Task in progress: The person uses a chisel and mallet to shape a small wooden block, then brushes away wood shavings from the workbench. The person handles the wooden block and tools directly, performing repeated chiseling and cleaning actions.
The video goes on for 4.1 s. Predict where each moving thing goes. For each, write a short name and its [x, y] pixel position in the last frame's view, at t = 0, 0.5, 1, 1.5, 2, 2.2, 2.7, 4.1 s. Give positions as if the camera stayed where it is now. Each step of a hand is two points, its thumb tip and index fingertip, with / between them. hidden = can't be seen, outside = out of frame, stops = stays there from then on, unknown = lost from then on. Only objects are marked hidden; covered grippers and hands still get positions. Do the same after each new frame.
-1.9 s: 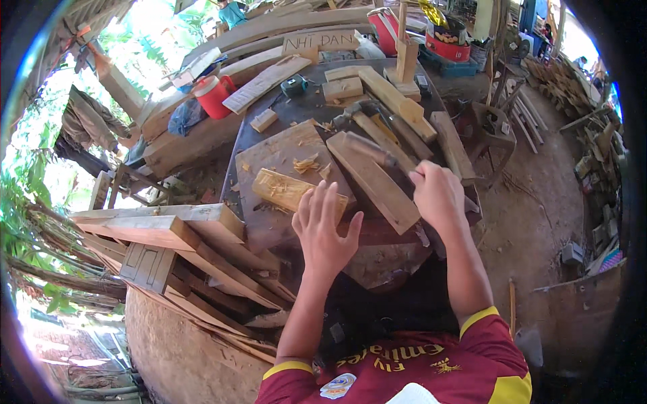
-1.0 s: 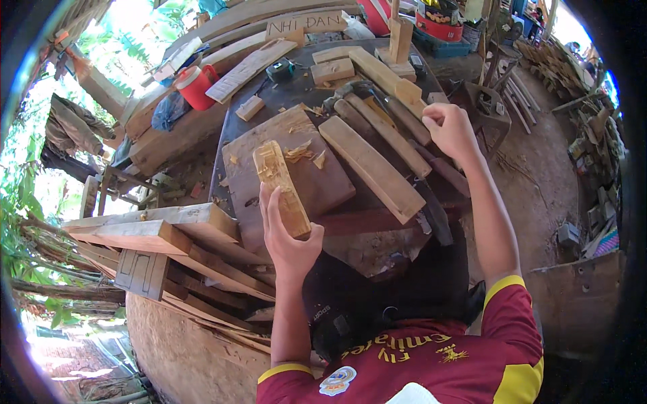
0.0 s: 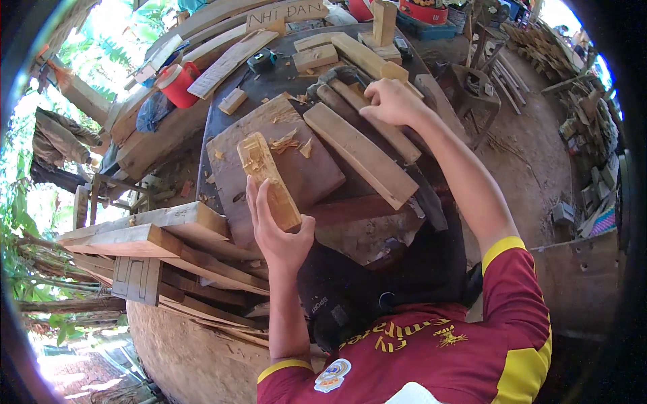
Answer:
carved yellowish wooden block: [269, 182] [268, 183] [266, 186] [268, 184] [269, 185] [267, 186] [266, 199] [257, 222]
dark brown flat file: [432, 151] [432, 151] [445, 136] [266, 174] [265, 177] [266, 177] [263, 206] [264, 228]
left hand: [300, 216]/[268, 179] [292, 218]/[266, 181] [288, 224]/[244, 198] [289, 224]/[223, 212] [294, 223]/[232, 208] [293, 223]/[232, 210] [285, 238]/[236, 225] [240, 259]/[265, 247]
right hand: [361, 111]/[375, 102] [445, 180]/[449, 165] [451, 158]/[454, 138] [297, 190]/[284, 181] [297, 180]/[285, 178] [300, 190]/[281, 180] [301, 209]/[278, 197] [309, 220]/[272, 211]

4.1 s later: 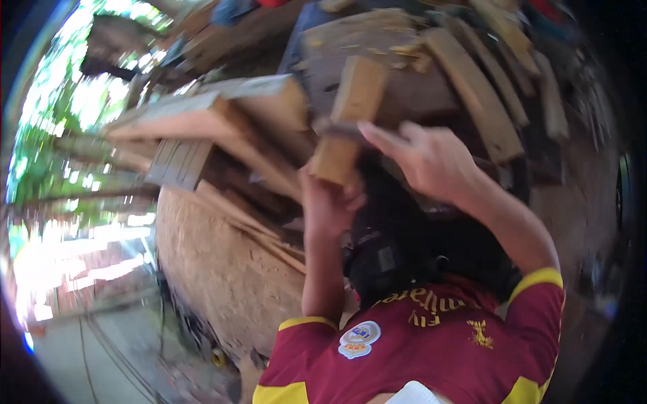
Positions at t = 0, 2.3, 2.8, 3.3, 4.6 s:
dark brown flat file: [349, 131] [435, 33] [405, 34] stops
left hand: [314, 155]/[347, 150] [266, 353]/[309, 366] [275, 351]/[317, 363] [289, 389]/[341, 393] outside
right hand: [407, 137]/[372, 112] [465, 51]/[477, 11] [527, 52]/[541, 43] [560, 111]/[567, 106] [560, 128]/[574, 128]

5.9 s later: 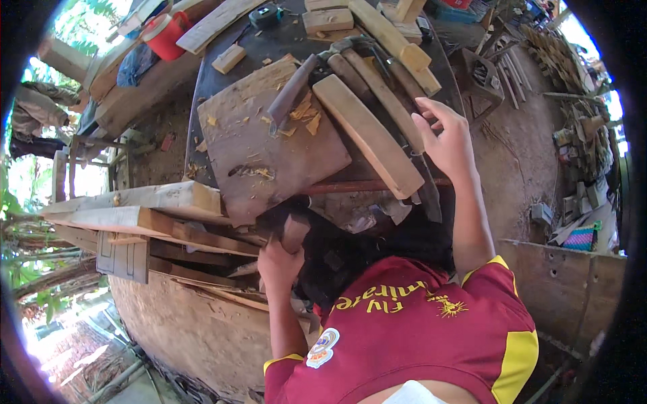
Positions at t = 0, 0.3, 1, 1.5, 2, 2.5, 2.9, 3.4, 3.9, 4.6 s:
dark brown flat file: [292, 91] [292, 91] [292, 91] [292, 91] [292, 91] [275, 109] [334, 34] [315, 53] stops
plain rectangular wooden block: [293, 234] [298, 231] [295, 225] [295, 222] [296, 221] [290, 220] [295, 214] [297, 213] stops
yellow-handled paintbrush: [372, 67] [372, 67] [372, 67] [376, 78] [354, 8] [263, 99] [364, 12] [358, 102] [260, 95] [267, 50]
left hand: [299, 245]/[283, 243] [306, 242]/[289, 243] [304, 237]/[284, 236] [305, 235]/[286, 236] [306, 232]/[289, 232] [301, 233]/[291, 229] [300, 229]/[288, 229] [305, 227]/[290, 227] stops
right hand: [416, 116]/[419, 100] [404, 114]/[411, 98] [373, 79]/[378, 77] [363, 71]/[382, 65] [372, 30]/[374, 19] [295, 95]/[283, 87] [346, 29]/[356, 25] [386, 93]/[383, 82] [285, 77]/[297, 77] [272, 37]/[282, 33]

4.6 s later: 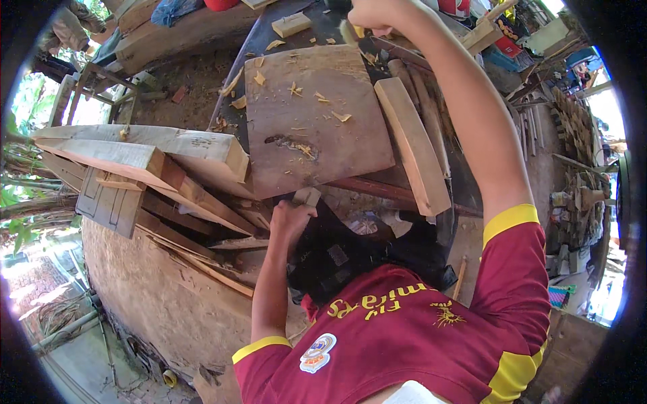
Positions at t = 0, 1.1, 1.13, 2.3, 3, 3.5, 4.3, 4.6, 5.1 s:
yellow-handled paintbrush: [355, 28] [392, 5] [401, 7] [338, 20] [356, 19] [305, 18] [286, 30] [258, 14] [260, 15]
left hand: [308, 212]/[293, 209] [312, 211]/[310, 203] [310, 210]/[309, 204] [310, 214]/[303, 199] [313, 218]/[307, 204] [307, 212]/[305, 208] stops
right hand: [357, 19]/[366, 19] outside outside [342, 9]/[344, 6] outside outside [263, 5]/[270, 3] outside outside/[271, 1]

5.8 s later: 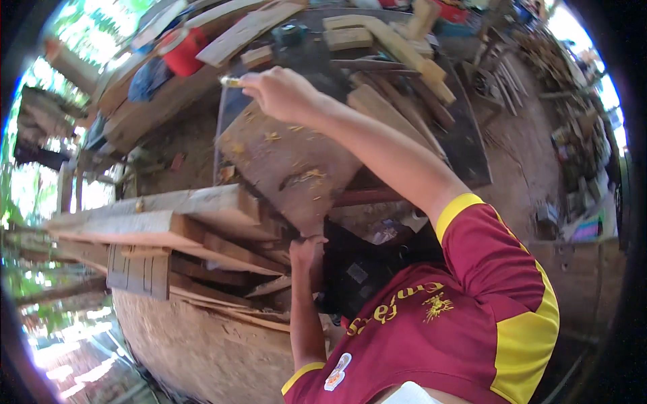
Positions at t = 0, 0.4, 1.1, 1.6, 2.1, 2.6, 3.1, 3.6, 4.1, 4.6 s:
plain rectangular wooden block: hidden [307, 229] [307, 231] [308, 230] [308, 225] [314, 222] [325, 222] [324, 218] stops
yellow-handled paintbrush: [237, 83] [275, 90] [289, 81] [304, 90] [276, 88] [251, 86] [333, 118] [236, 92] [271, 143] [302, 160]
left hand: [321, 237]/[319, 237] [304, 233]/[313, 238] [320, 240]/[311, 237] [321, 237]/[311, 238] [315, 234]/[313, 234] [321, 228]/[313, 224] [331, 229]/[318, 221] [330, 227]/[313, 227] [330, 227]/[312, 228] [332, 227]/[317, 227]
right hand: [254, 89]/[251, 82] [298, 120]/[285, 90] [314, 109]/[302, 84] [330, 128]/[319, 99] [270, 77]/[277, 76] [256, 72]/[258, 75] [285, 80]/[287, 75] [206, 75]/[254, 81] [228, 126]/[275, 121] [292, 164]/[305, 152]

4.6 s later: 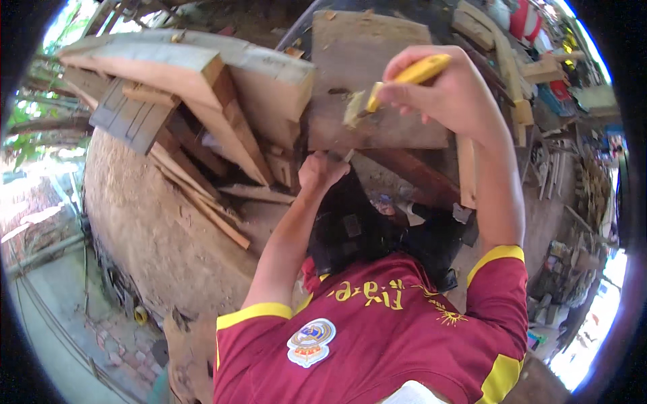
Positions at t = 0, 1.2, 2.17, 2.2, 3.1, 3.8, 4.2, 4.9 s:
plain rectangular wooden block: [344, 158] [340, 160] [339, 161] [339, 160] [344, 182] [410, 208] [413, 207] [361, 192]
yellow-handled paintbrush: [389, 89] [348, 36] [324, 8] [320, 18] [317, 31] [345, 26] [351, 16] outside
left hand: [343, 170]/[328, 162] [345, 165]/[330, 154] [345, 166]/[333, 151] [345, 166]/[332, 152] [341, 195]/[327, 180] [414, 225]/[426, 204] [416, 226]/[427, 205] [360, 207]/[341, 192]
right hand: [380, 85]/[394, 84] [332, 25]/[345, 28] outside/[339, 4] [299, 3]/[335, 8] [321, 21]/[318, 16] [338, 29]/[335, 27] [346, 13]/[342, 11] outside

